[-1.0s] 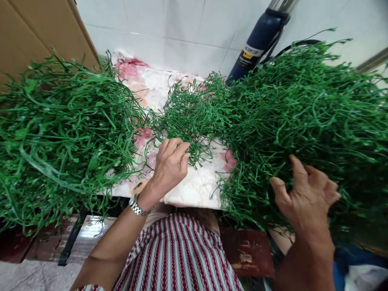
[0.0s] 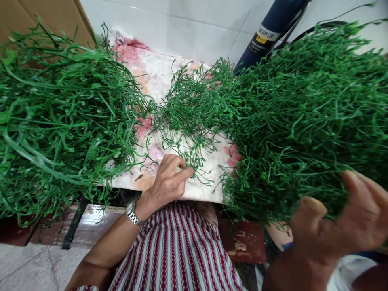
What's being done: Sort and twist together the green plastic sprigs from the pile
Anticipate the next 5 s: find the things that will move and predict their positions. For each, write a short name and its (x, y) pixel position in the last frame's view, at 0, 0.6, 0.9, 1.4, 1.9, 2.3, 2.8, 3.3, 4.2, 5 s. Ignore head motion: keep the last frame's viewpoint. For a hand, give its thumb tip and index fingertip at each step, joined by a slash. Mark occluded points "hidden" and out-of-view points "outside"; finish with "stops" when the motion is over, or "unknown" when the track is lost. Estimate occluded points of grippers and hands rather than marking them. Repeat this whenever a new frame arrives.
small bunch of green plastic sprigs: (195, 166) (194, 173) (208, 170) (211, 174) (202, 179) (194, 184) (181, 185) (178, 187) (178, 184) (180, 192)
left hand: (181, 172)/(194, 173) (169, 167)/(177, 157) (153, 147)/(145, 126) (161, 159)/(164, 147) (178, 179)/(187, 176) (184, 180)/(193, 174) (173, 176)/(175, 173) (172, 175)/(178, 176) (171, 173)/(175, 174) (178, 183)/(179, 189)
right hand: (317, 201)/(350, 174) (200, 183)/(198, 169) (213, 175)/(216, 161) (219, 179)/(221, 165) (211, 184)/(211, 177) (198, 188)/(197, 173) (191, 183)/(192, 179) (187, 186)/(189, 176) (207, 184)/(203, 177) (183, 192)/(182, 182)

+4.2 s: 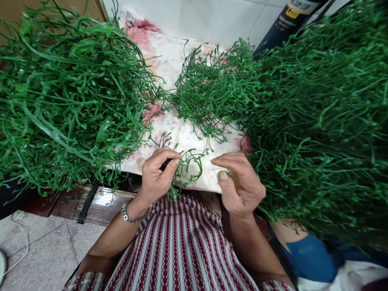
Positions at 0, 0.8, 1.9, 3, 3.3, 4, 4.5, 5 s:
small bunch of green plastic sprigs: (186, 170) (187, 179) (186, 179) (178, 191) (176, 193) (169, 206) (172, 185) (188, 175)
left hand: (179, 159)/(183, 160) (186, 170)/(186, 176) (181, 173)/(183, 180) (188, 176)/(186, 185) (187, 182)/(186, 189) (188, 197)/(182, 207) (187, 163)/(189, 168) (187, 161)/(187, 144)
right hand: (216, 171)/(213, 163) (190, 178)/(190, 169) (187, 177)/(191, 180) (194, 175)/(194, 179) (193, 178)/(191, 180) (189, 200)/(190, 205) (217, 174)/(203, 171) (192, 172)/(192, 160)

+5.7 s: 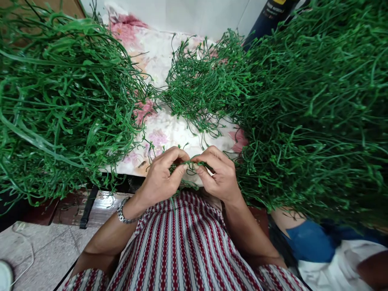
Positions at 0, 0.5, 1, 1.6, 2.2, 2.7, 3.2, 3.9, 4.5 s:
small bunch of green plastic sprigs: (189, 167) (187, 170) (181, 185) (170, 187) (183, 176) (181, 182) (184, 182) (175, 197) (172, 181)
left hand: (183, 164)/(188, 164) (188, 164)/(188, 167) (184, 172)/(184, 179) (182, 173)/(182, 178) (186, 161)/(191, 164) (175, 174)/(177, 183) (174, 176)/(178, 183) (189, 191)/(185, 200) (188, 159)/(188, 161)
right hand: (196, 165)/(191, 162) (191, 167)/(190, 162) (188, 180)/(188, 178) (224, 154)/(215, 156) (184, 166)/(186, 162) (192, 179)/(190, 185) (197, 179)/(191, 182) (189, 192)/(196, 197) (205, 159)/(204, 162)

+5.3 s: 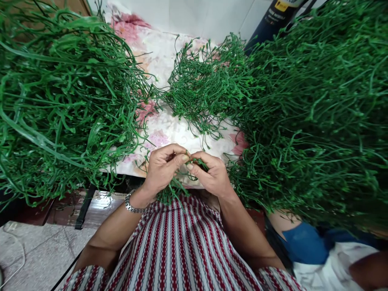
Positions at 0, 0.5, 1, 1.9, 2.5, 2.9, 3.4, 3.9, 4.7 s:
small bunch of green plastic sprigs: (182, 176) (184, 172) (183, 183) (181, 178) (181, 171) (181, 172) (176, 172) (180, 165) (196, 160)
left hand: (189, 156)/(187, 158) (186, 161)/(180, 173) (185, 159)/(184, 167) (186, 142)/(183, 150) (190, 140)/(190, 146) (188, 141)/(188, 145) (180, 128)/(177, 136) (183, 125)/(185, 132) (187, 153)/(193, 135)
right hand: (187, 165)/(186, 163) (191, 168)/(189, 168) (190, 163)/(188, 167) (188, 156)/(188, 160) (190, 151)/(189, 148) (185, 155)/(184, 155) (191, 155)/(188, 156) (215, 147)/(215, 151) (201, 141)/(199, 141)

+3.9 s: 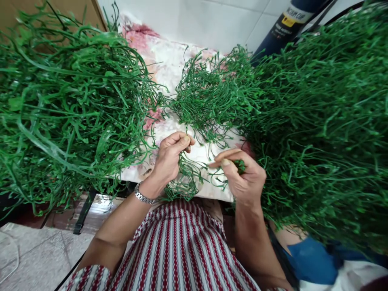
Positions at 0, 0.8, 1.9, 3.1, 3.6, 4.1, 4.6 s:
small bunch of green plastic sprigs: (187, 176) (202, 171) (228, 178) (205, 196) (199, 189) (201, 182) (201, 185)
left hand: (191, 136)/(193, 143) (195, 165)/(202, 147) (215, 171)/(233, 159) (202, 183)/(203, 194) (199, 181)/(202, 182) (200, 170)/(196, 172) (192, 174)/(197, 179)
right hand: (223, 159)/(223, 164) (208, 151)/(205, 151) (223, 175)/(220, 171) (205, 186)/(214, 194) (210, 173)/(208, 181) (200, 174)/(200, 172) (205, 180)/(202, 180)

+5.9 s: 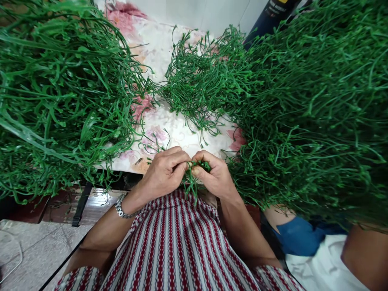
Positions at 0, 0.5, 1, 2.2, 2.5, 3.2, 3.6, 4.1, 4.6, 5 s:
small bunch of green plastic sprigs: (193, 175) (187, 191) (183, 194) (183, 161) (180, 173) (181, 160) (185, 161) (184, 166) (190, 175) (195, 176)
left hand: (185, 162)/(190, 170) (173, 177)/(174, 189) (170, 181)/(170, 195) (184, 147)/(186, 153) (185, 167)/(184, 172) (181, 145)/(181, 143) (179, 155)/(181, 154) (181, 158)/(169, 164) (175, 164)/(168, 174) (177, 165)/(184, 171)
right hand: (190, 167)/(193, 167) (189, 186)/(195, 190) (191, 194)/(193, 200) (188, 148)/(190, 157) (188, 164)/(191, 174) (181, 153)/(182, 141) (186, 157)/(181, 157) (193, 163)/(184, 163) (181, 165)/(196, 169) (185, 158)/(191, 166)

